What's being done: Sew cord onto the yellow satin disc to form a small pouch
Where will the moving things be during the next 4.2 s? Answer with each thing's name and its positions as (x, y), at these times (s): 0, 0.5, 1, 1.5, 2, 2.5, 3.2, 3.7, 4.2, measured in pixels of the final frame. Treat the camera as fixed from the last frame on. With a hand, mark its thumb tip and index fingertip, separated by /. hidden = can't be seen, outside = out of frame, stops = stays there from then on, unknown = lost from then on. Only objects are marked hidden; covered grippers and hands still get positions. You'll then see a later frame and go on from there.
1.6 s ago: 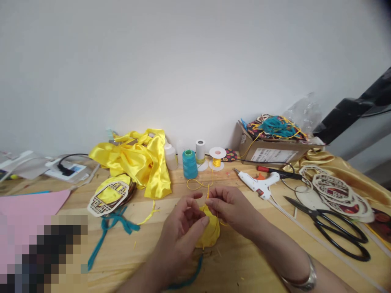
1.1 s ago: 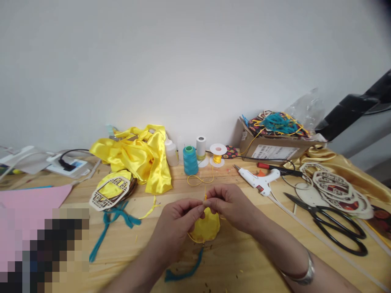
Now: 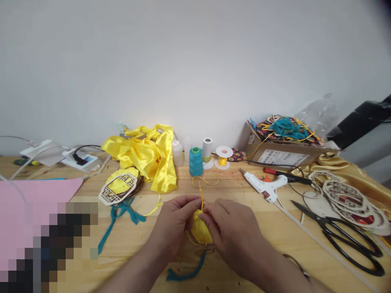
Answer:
yellow cord: (202, 205) (201, 203) (208, 203) (210, 203) (208, 203) (211, 198) (211, 201) (209, 203) (208, 204)
left hand: (204, 199)/(204, 201) (202, 200)/(201, 201) (209, 205)/(212, 205) (211, 206)/(215, 208) (211, 207)/(212, 212) (203, 200)/(205, 203) (212, 215)/(213, 220) (212, 208)/(213, 210) (211, 209)/(210, 215)
right hand: (207, 216)/(206, 221) (200, 230)/(200, 233) (206, 200)/(208, 205) (209, 200)/(213, 207) (209, 204)/(211, 208) (215, 195)/(218, 202) (210, 201)/(215, 206) (210, 204)/(212, 210) (209, 207)/(211, 212)

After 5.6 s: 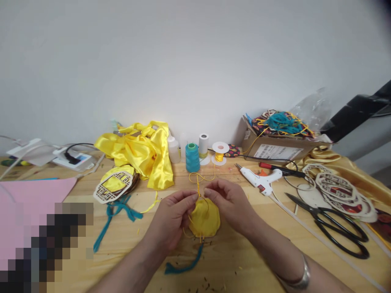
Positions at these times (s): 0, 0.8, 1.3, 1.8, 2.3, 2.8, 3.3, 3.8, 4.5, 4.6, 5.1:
yellow satin disc pouch: (205, 218) (206, 220) (205, 220) (204, 217) (207, 219) (205, 219) (206, 220) (204, 218) (202, 210) (200, 210) (205, 220)
yellow cord: (200, 196) (206, 198) (205, 198) (208, 192) (209, 196) (205, 197) (205, 199) (200, 196) (196, 196) (196, 196) (205, 198)
left hand: (200, 195)/(200, 196) (208, 202)/(211, 204) (205, 200)/(208, 204) (200, 197)/(204, 202) (209, 211)/(213, 218) (208, 202)/(209, 202) (207, 204)/(207, 209) (200, 195)/(202, 201) (197, 194)/(196, 198) (199, 195)/(197, 197) (206, 202)/(210, 198)
right hand: (205, 191)/(203, 196) (205, 196)/(208, 202) (205, 199)/(207, 203) (213, 189)/(214, 195) (207, 191)/(211, 199) (207, 198)/(209, 204) (207, 201)/(209, 208) (209, 192)/(213, 204) (196, 240)/(196, 242) (194, 233)/(198, 235) (203, 196)/(206, 201)

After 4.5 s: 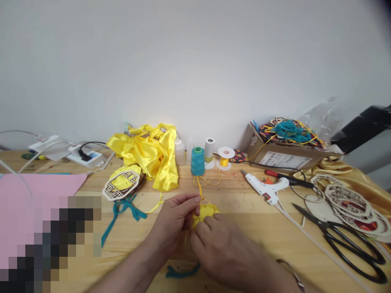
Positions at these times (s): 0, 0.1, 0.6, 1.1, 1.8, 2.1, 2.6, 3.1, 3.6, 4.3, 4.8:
yellow satin disc pouch: (206, 214) (204, 214) (209, 224) (210, 224) (209, 224) (209, 223) (213, 225) (210, 227) stops
yellow cord: (201, 199) (201, 200) (210, 202) (211, 202) (211, 201) (213, 197) (214, 201) (210, 201) stops
left hand: (203, 197)/(201, 201) (204, 198)/(202, 200) (211, 206)/(215, 202) (212, 207)/(217, 205) (209, 202)/(213, 206) (205, 204)/(208, 212) (214, 217)/(219, 228) (215, 210)/(210, 198) (211, 204)/(211, 211) (211, 209)/(210, 216) (210, 206)/(209, 212)
right hand: (199, 245)/(199, 247) (198, 237)/(201, 240) (208, 200)/(210, 206) (211, 199)/(214, 206) (213, 201)/(217, 208) (220, 193)/(220, 200) (213, 198)/(216, 206) (212, 203)/(213, 211) (211, 203)/(211, 209) (212, 205)/(213, 211) (211, 203)/(210, 208)

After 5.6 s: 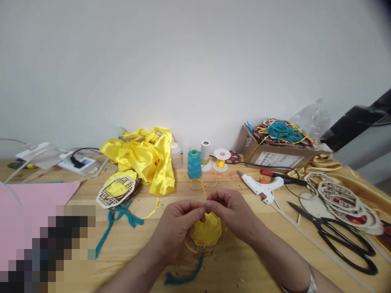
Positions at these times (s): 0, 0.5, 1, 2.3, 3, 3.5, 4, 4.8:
left hand: (207, 208)/(208, 214) (208, 208)/(207, 217) (202, 201)/(201, 211) (209, 209)/(211, 209) (208, 209)/(210, 213) (208, 208)/(210, 215) (203, 211)/(206, 217) (208, 207)/(209, 208)
right hand: (205, 204)/(205, 209) (206, 207)/(207, 208) (212, 197)/(213, 208) (206, 202)/(211, 210) (207, 203)/(209, 211) (210, 206)/(213, 212) (215, 196)/(216, 203) (208, 205)/(210, 212)

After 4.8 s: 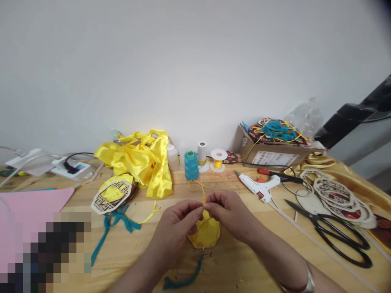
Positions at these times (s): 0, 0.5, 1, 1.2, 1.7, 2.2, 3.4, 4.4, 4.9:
yellow satin disc pouch: (204, 230) (204, 232) (203, 230) (201, 231) (201, 220) (204, 232) stops
yellow cord: (204, 205) (203, 208) (198, 204) (197, 205) (196, 204) (204, 204) stops
left hand: (205, 209)/(207, 210) (205, 211)/(205, 219) (199, 203)/(199, 212) (198, 202)/(198, 208) (196, 203)/(196, 206) (204, 209)/(206, 209) (204, 210)/(207, 216) (208, 222)/(213, 230) (207, 211)/(208, 215)
right hand: (205, 207)/(208, 214) (204, 209)/(205, 213) (207, 205)/(209, 217) (203, 213)/(206, 223) (199, 240)/(196, 242) (201, 202)/(203, 209) (206, 209)/(209, 215) (206, 203)/(211, 210) (206, 208)/(208, 215)

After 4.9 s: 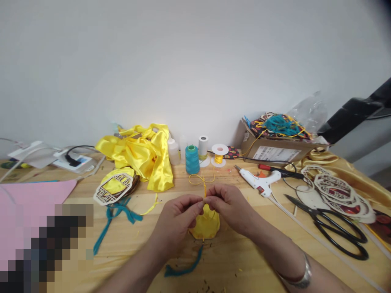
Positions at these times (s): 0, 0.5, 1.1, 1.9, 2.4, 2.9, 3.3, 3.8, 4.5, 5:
left hand: (207, 203)/(208, 207) (206, 205)/(207, 209) (200, 196)/(200, 200) (205, 202)/(207, 199) (207, 204)/(211, 205) (206, 203)/(209, 208) (203, 202)/(205, 209) (209, 211)/(210, 216) (207, 204)/(209, 210) (203, 200)/(203, 207)
right hand: (207, 200)/(208, 207) (207, 202)/(208, 208) (206, 199)/(209, 207) (202, 196)/(203, 199) (206, 197)/(212, 203) (207, 201)/(209, 206) (213, 192)/(213, 199) (206, 197)/(212, 203) (208, 201)/(209, 206) (209, 196)/(208, 202)

